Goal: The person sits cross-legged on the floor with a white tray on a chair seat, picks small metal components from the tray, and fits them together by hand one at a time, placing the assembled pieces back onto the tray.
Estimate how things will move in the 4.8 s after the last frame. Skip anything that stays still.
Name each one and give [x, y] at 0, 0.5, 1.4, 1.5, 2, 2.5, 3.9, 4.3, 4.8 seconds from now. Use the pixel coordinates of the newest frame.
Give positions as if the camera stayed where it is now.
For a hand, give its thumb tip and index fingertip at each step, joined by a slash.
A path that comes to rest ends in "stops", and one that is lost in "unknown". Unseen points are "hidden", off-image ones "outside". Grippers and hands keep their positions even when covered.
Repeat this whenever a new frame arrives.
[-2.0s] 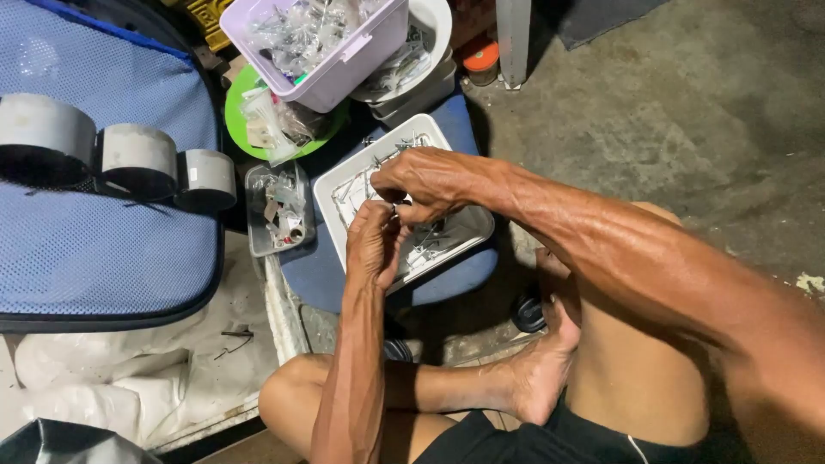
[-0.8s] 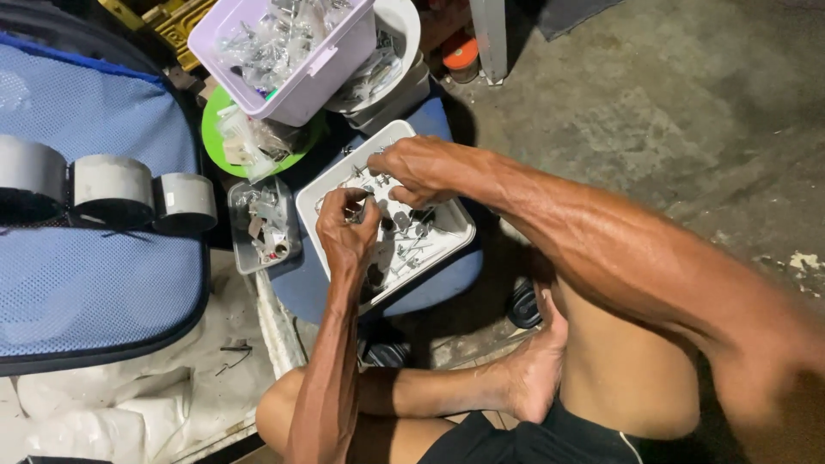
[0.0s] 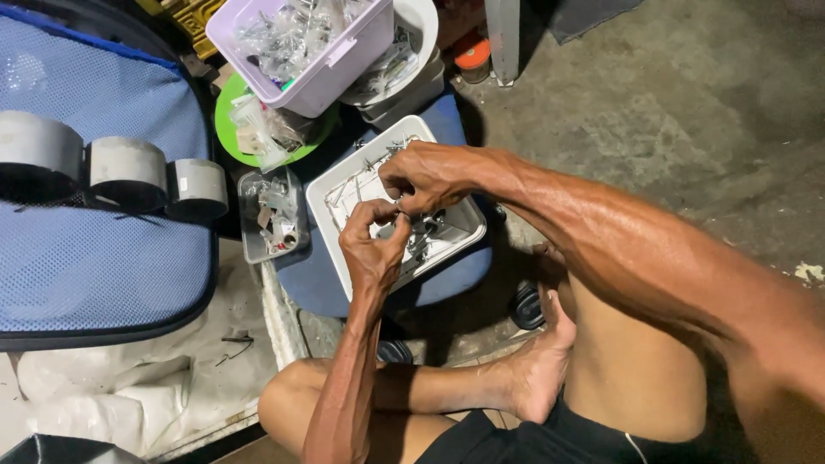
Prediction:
left hand: [400, 213]/[397, 213] [403, 224]/[401, 226] [389, 199]/[384, 191] [387, 201]/[383, 194] [398, 227]/[395, 223] [438, 229]/[437, 228] [400, 188]/[394, 182] [384, 201]/[379, 201] [379, 198]/[377, 191]
right hand: [404, 201]/[401, 199] [409, 192]/[407, 181] [405, 206]/[380, 186] [399, 206]/[382, 191] [422, 190]/[413, 188] [422, 189]/[418, 181] [425, 179]/[408, 168] [404, 194]/[402, 193] [396, 201]/[373, 176]

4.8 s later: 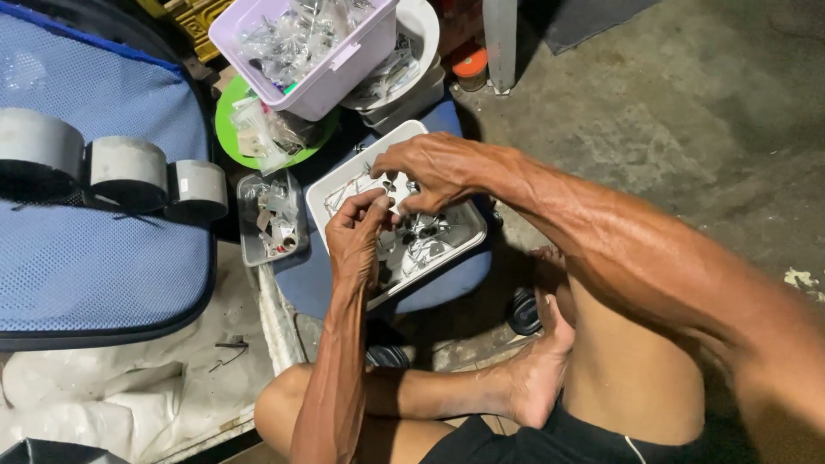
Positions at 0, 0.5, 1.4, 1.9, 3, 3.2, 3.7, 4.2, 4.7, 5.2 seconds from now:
left hand: [385, 198]/[383, 191] [398, 197]/[394, 197] [403, 187]/[394, 181] [408, 197]/[399, 196] [365, 190]/[364, 190] [379, 194]/[378, 196] [399, 187]/[398, 181] [390, 188]/[389, 182] [395, 180]/[394, 178] [398, 195]/[401, 195]
right hand: [403, 201]/[379, 176] [430, 200]/[427, 193] [401, 185]/[404, 179] [402, 182]/[416, 178] [428, 180]/[431, 172] [421, 180]/[413, 169] [409, 191]/[405, 185] [434, 204]/[439, 199] [414, 171]/[412, 162] [411, 182]/[412, 179]

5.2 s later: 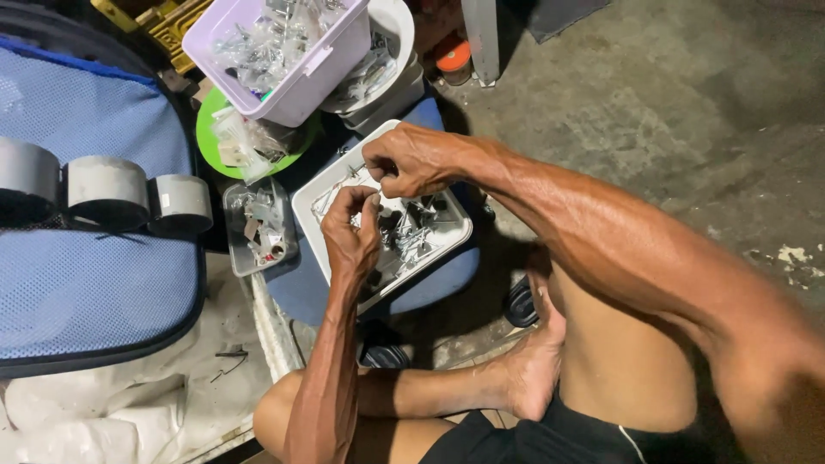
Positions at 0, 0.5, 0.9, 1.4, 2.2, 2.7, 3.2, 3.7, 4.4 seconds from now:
left hand: [373, 196]/[376, 196] [364, 212]/[354, 203] [379, 217]/[374, 212] [361, 171]/[356, 170] [372, 192]/[371, 190] [370, 193]/[370, 188] [375, 194]/[365, 182] [340, 204]/[343, 202] [300, 249]/[304, 241]
right hand: [385, 182]/[386, 179] [368, 197]/[376, 196] [397, 184]/[411, 187] [404, 195]/[407, 184] [382, 176]/[380, 169] [376, 187]/[377, 181] [384, 185]/[385, 182] [400, 186]/[401, 178] [428, 224]/[418, 210]

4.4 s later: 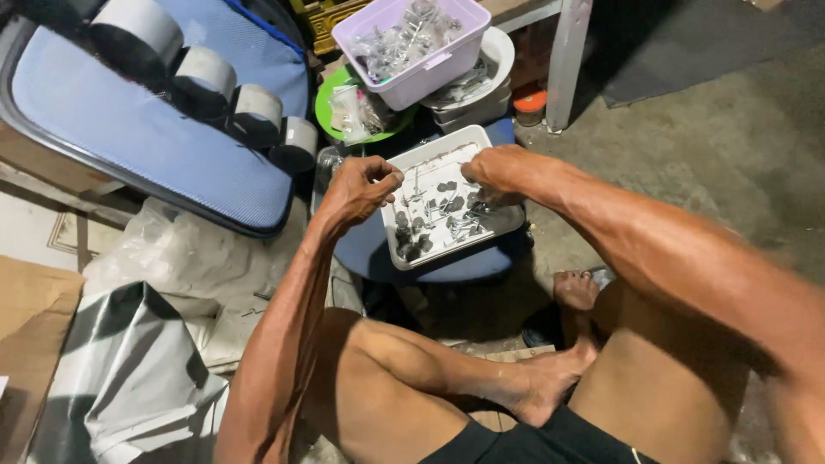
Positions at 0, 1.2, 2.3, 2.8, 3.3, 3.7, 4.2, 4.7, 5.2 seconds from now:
small metal pin: hidden hidden [455, 163] [440, 156] [422, 159] [431, 172] [455, 169] [430, 157] [450, 154]
left hand: [398, 178]/[399, 177] [399, 210]/[392, 205] [447, 164]/[446, 160] [428, 159]/[430, 154] [412, 165]/[418, 165] [432, 183]/[427, 178] [428, 213]/[430, 206] [437, 212]/[440, 208] [458, 216]/[472, 224]
right hand: [490, 203]/[483, 191] [541, 220]/[540, 199] [463, 159]/[454, 151] [446, 162]/[442, 150] [418, 162]/[415, 158] [431, 168]/[428, 166] [456, 171]/[450, 167] [438, 157]/[431, 156] [457, 154]/[448, 153]

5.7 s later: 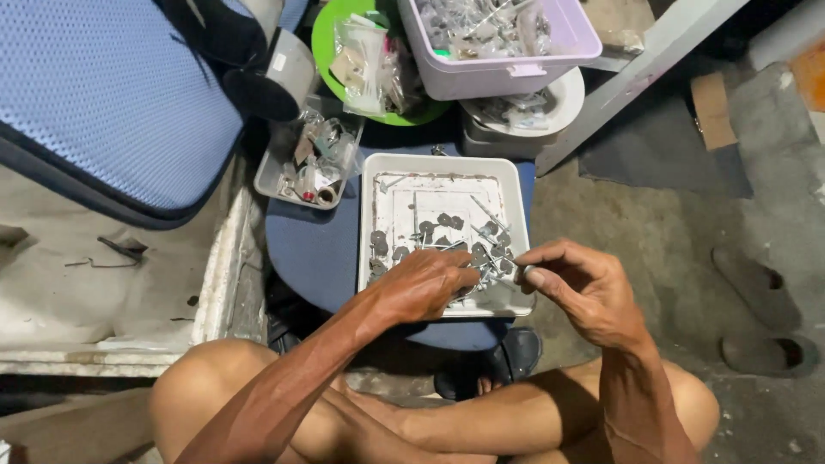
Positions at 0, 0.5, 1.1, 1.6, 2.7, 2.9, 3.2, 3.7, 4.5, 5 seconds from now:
small metal pin: [514, 266] [501, 283] [488, 275] [480, 273] [477, 231] hidden hidden hidden hidden hidden
left hand: [448, 277]/[473, 292] [456, 288]/[458, 289] [459, 263]/[463, 264] [452, 253]/[453, 252] [422, 235]/[433, 230] [429, 257]/[439, 253] [431, 253]/[442, 256] [429, 243]/[435, 240] [472, 262]/[470, 256] [482, 266]/[481, 262]
right hand: [531, 275]/[520, 262] [520, 294]/[512, 282] [504, 291]/[495, 280] [490, 284]/[483, 274] [485, 238]/[477, 220] [470, 288]/[458, 273] [473, 289]/[461, 285] [482, 262]/[469, 255] [493, 262]/[492, 253] [501, 278]/[493, 238]

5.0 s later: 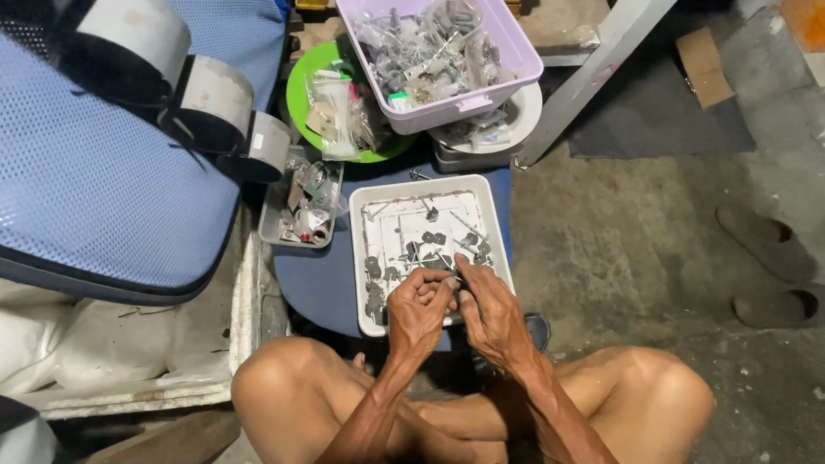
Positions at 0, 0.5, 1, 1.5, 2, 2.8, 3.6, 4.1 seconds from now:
small metal pin: hidden hidden hidden [475, 252] [496, 268] [460, 278] [433, 266] [433, 233]
small gray disc piece: hidden hidden hidden hidden hidden [434, 278] [424, 266] [409, 253]
left hand: [452, 280]/[453, 276] [439, 297]/[443, 280] [408, 302]/[417, 295] [435, 290]/[442, 279] [456, 284]/[452, 287] [436, 280]/[435, 272] [425, 265]/[427, 260] [410, 261]/[414, 250]
right hand: [466, 291]/[455, 258] [458, 282]/[452, 270] [462, 291]/[456, 280] [476, 262]/[481, 245] [496, 273]/[503, 260] [455, 289]/[465, 274] [438, 274]/[435, 257] [435, 239]/[437, 220]

